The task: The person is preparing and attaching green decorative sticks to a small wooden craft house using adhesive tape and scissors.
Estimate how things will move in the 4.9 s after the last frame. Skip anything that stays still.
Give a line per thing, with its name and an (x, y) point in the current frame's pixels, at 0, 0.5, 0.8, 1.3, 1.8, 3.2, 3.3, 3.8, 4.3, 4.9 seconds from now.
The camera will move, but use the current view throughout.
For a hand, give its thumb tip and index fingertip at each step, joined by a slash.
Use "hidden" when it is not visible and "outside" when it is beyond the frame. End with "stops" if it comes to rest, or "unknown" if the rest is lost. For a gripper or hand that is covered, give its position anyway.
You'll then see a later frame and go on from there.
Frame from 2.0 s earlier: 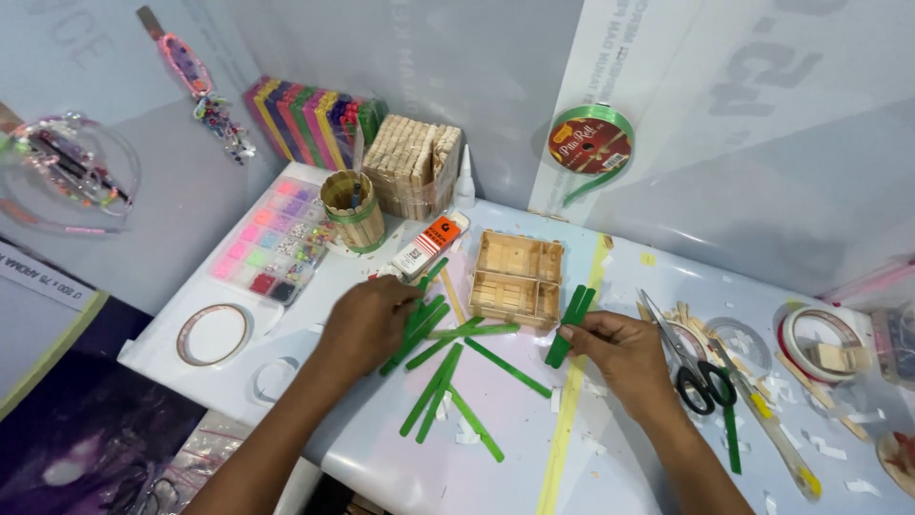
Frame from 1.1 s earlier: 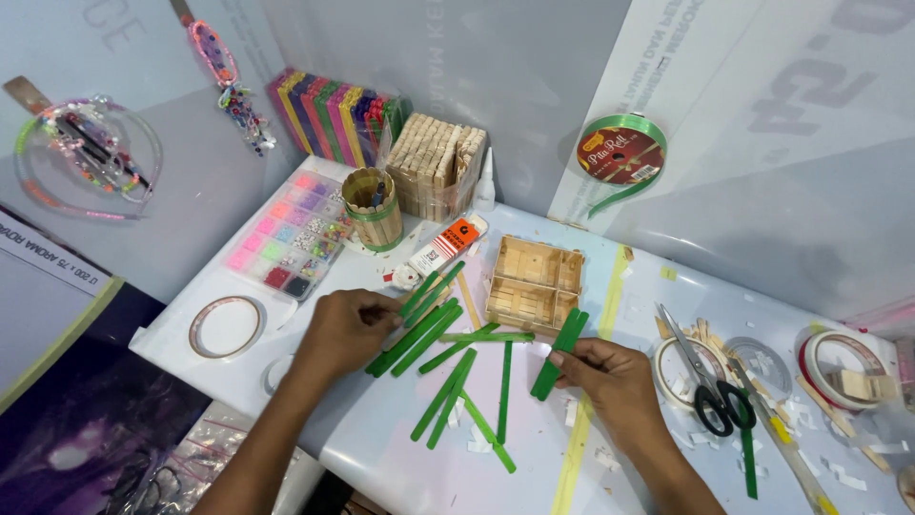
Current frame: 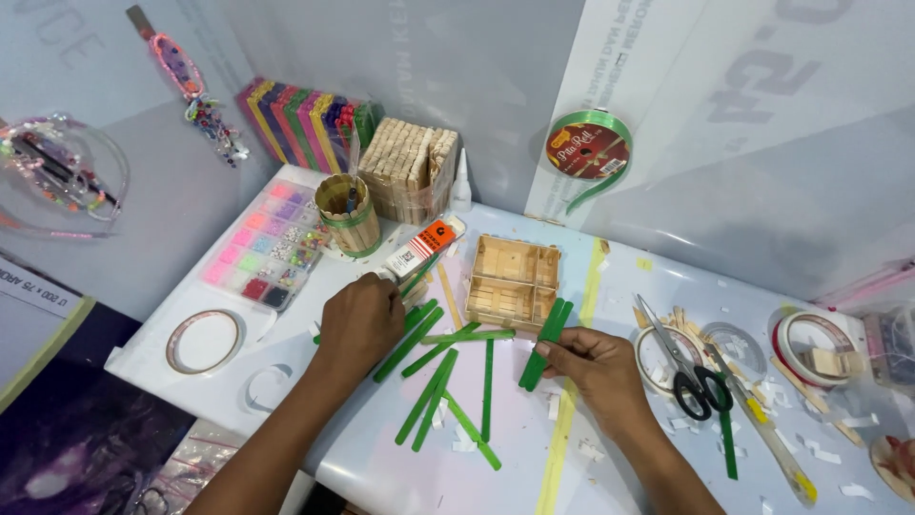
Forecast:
green craft stick: (413, 282) (501, 307) (548, 329) (545, 333) hidden hidden hidden hidden hidden hidden
left hand: (388, 302)/(385, 318) (488, 334)/(493, 329) (530, 345)/(538, 343) (531, 346)/(537, 342) (533, 347)/(544, 338) (569, 330)/(571, 326) (559, 322)/(560, 320) (557, 314)/(550, 315) (550, 319)/(549, 316) (553, 313)/(553, 296)
right hand: (541, 349)/(538, 341) (545, 343)/(545, 338) (553, 340)/(549, 332) (552, 348)/(545, 334) (555, 346)/(547, 333) (547, 352)/(539, 351) (545, 358)/(539, 357) (538, 366)/(537, 363) stops

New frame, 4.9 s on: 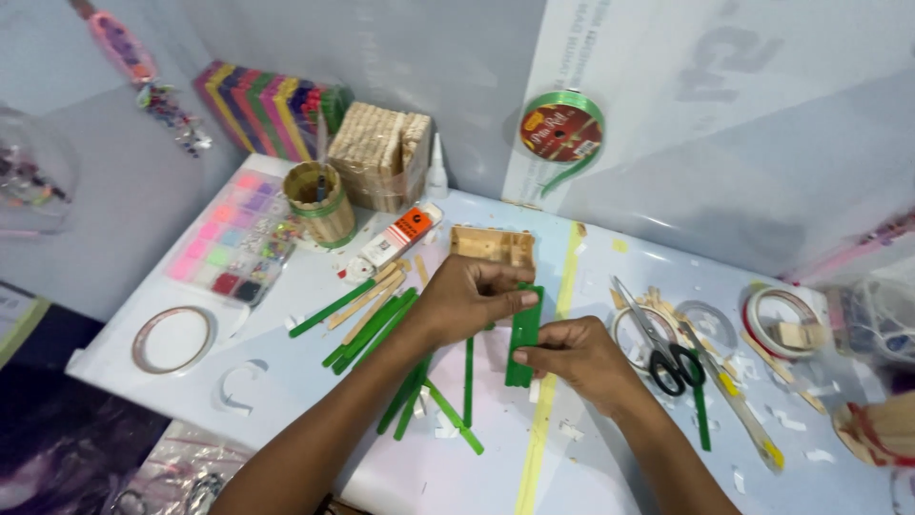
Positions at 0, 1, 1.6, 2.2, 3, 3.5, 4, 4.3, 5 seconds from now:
bunch of green craft sticks: (525, 336) (522, 338) (523, 337) (525, 335) (530, 329) (543, 318) stops
green craft stick: hidden hidden hidden (399, 293) (483, 317) (519, 319) stops
left hand: (530, 297)/(531, 280) (368, 323)/(372, 322) (371, 327)/(370, 330) (396, 307)/(394, 301) (481, 322)/(487, 302) (511, 329)/(516, 317) stops
right hand: (519, 358)/(518, 353) (515, 359)/(517, 361) (516, 358)/(519, 360) (518, 356)/(519, 357) (525, 351)/(523, 348) (531, 334)/(527, 330) stops

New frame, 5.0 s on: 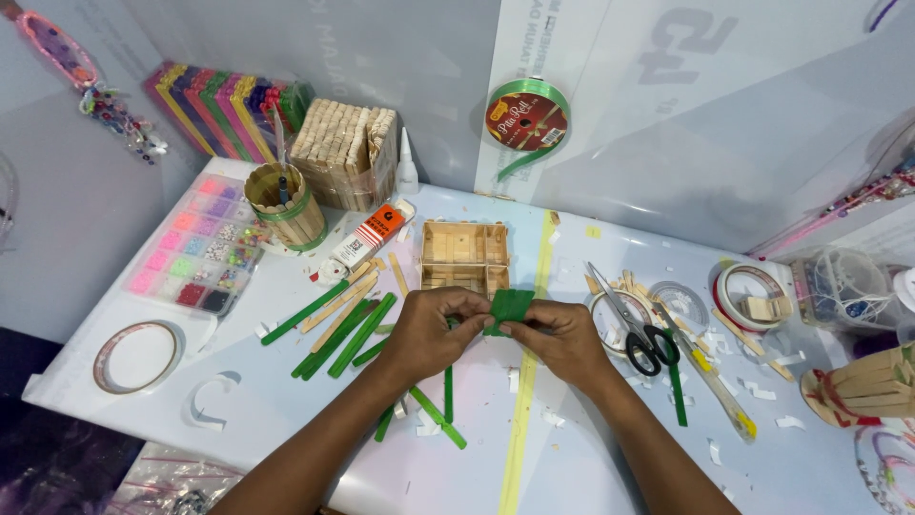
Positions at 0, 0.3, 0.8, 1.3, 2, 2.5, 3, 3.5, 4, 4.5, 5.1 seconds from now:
bunch of green craft sticks: (512, 312) (511, 311) (480, 359) (519, 311) (513, 311) (509, 311) (508, 313) (524, 303) stops
green craft stick: (496, 312) (495, 311) (423, 265) (489, 304) (499, 311) hidden hidden hidden hidden hidden hidden
emerald green craft stick: hidden hidden (462, 358) (452, 378) stops
left hand: (484, 320)/(491, 312) (483, 318)/(490, 310) (424, 272)/(420, 266) (485, 311)/(489, 302) (487, 318)/(499, 311) (493, 320)/(497, 311) (379, 299)/(385, 286) (329, 348)/(333, 339) (303, 336)/(307, 325) (338, 343)/(342, 335) (341, 348)/(343, 342)
right hand: (500, 323)/(494, 321) (500, 324)/(493, 324) (485, 378)/(479, 380) (504, 323)/(497, 324) (498, 328)/(490, 323) (499, 328)/(490, 326) (508, 330)/(497, 326) (512, 320)/(511, 317) (511, 323)/(508, 318) (506, 327)/(505, 325) (511, 324)/(508, 318)

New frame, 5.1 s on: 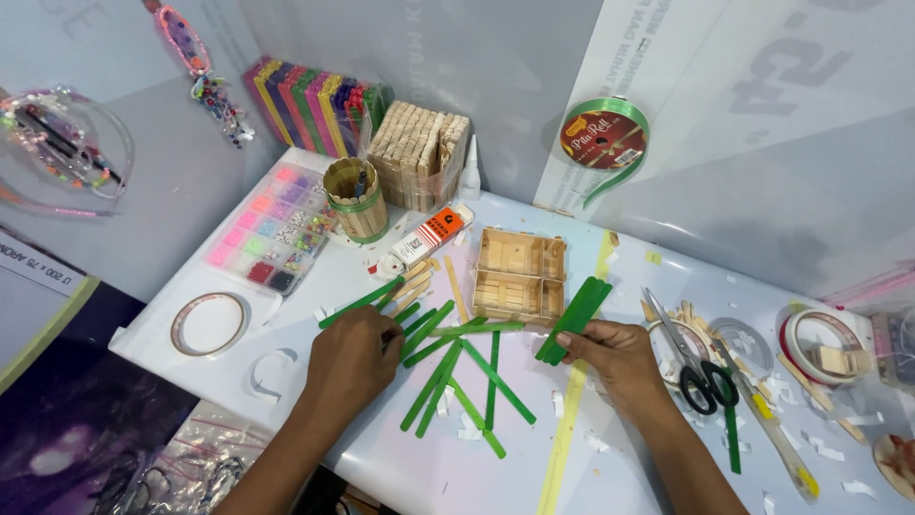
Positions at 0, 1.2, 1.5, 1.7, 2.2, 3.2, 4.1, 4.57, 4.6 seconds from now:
green craft stick: hidden hidden hidden hidden hidden hidden hidden (375, 296) (377, 315)
green craft stick: (423, 333) (415, 336) (424, 333) (421, 311) (423, 300) (422, 325) (407, 317) (393, 332) (393, 332)
left hand: (395, 340)/(397, 334) (414, 353)/(408, 333) (411, 344)/(414, 337) (401, 329)/(402, 323) (401, 310)/(404, 302) (404, 322)/(406, 306) (397, 313)/(405, 304) (388, 313)/(389, 297) (395, 320)/(393, 304)
right hand: (562, 338)/(559, 332) (560, 339)/(558, 331) (560, 339)/(557, 330) (559, 338)/(556, 331) (560, 338)/(556, 330) (556, 340)/(560, 350) (547, 344)/(551, 354) (541, 349)/(541, 349) (541, 349)/(541, 348)

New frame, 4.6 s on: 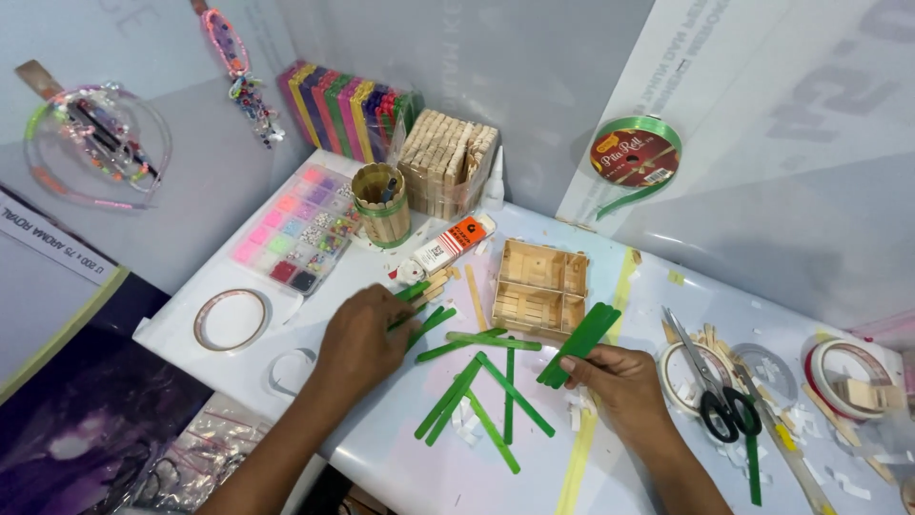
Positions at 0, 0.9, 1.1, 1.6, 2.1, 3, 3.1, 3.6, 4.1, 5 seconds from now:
bunch of green craft sticks: (579, 345) (598, 337) (594, 341) (589, 343) (590, 343) (589, 340) (597, 335) (611, 356) (618, 359) (618, 359)
green craft stick: (399, 320) (526, 317) (564, 332) (569, 339) (570, 340) (571, 337) (565, 330) (565, 325) (595, 353) (655, 344)
emerald green craft stick: (516, 393) (516, 393) (516, 393) (516, 393) (516, 393) (516, 393) (516, 393) (516, 393) (516, 393) (464, 394)
light green craft stick: (493, 432) (493, 432) (493, 432) (493, 432) (493, 432) (493, 432) (493, 432) (493, 432) (493, 432) (445, 422)
green craft stick: (453, 402) (453, 402) hidden hidden hidden hidden hidden hidden hidden (390, 386)
green craft stick: (459, 345) hidden hidden hidden hidden hidden hidden hidden hidden (450, 322)
left hand: (417, 327)/(415, 310) (527, 325)/(528, 311) (562, 337)/(568, 327) (564, 341)/(572, 336) (562, 340)/(572, 338) (565, 339)/(573, 331) (563, 334)/(566, 324) (563, 326)/(562, 306) (593, 357)/(595, 338) (484, 412)/(498, 360)
right hand: (563, 365)/(562, 364) (580, 351)/(577, 344) (580, 353)/(573, 347) (576, 352)/(569, 346) (577, 356)/(569, 349) (573, 352)/(568, 350) (584, 349)/(578, 347) (605, 371)/(610, 368) (625, 379)/(613, 372) (646, 374)/(643, 383)

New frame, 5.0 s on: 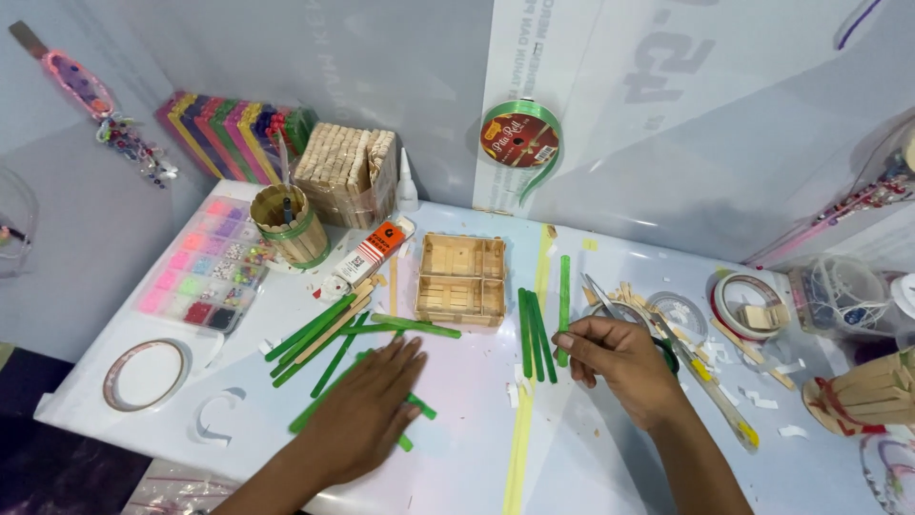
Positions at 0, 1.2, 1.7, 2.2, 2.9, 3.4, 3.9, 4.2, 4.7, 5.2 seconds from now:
green craft stick: (563, 310) (574, 296) (582, 295) (562, 309) (545, 315) (531, 299) (510, 295) (509, 302) (509, 304) (514, 311)
emerald green craft stick: (405, 396) (373, 385) stops
light green craft stick: (386, 428) (356, 400) stops
pale green craft stick: (415, 326) (387, 329) stops
green craft stick: (317, 405) (309, 385) stops
yellow utility knife: (709, 381) (709, 381) (709, 381) (709, 381) (709, 381) (690, 352) (711, 360) (724, 330) (560, 356) (564, 347)
left hand: (417, 410)/(424, 356) (555, 362)/(549, 355) (546, 368)/(546, 375) (553, 354)/(550, 351) (521, 340)/(529, 321) (527, 295)/(529, 288) (505, 295)/(508, 281) (506, 303)/(515, 290) (508, 307)/(518, 296) (516, 320)/(524, 301)
right hand: (560, 339)/(559, 349) (566, 334)/(553, 334) (577, 327)/(567, 326) (558, 339)/(548, 344) (547, 347)/(543, 345) (691, 355)/(695, 342) (706, 367)/(718, 357) (723, 347)/(729, 311) (552, 364)/(545, 333) (554, 356)/(550, 320)

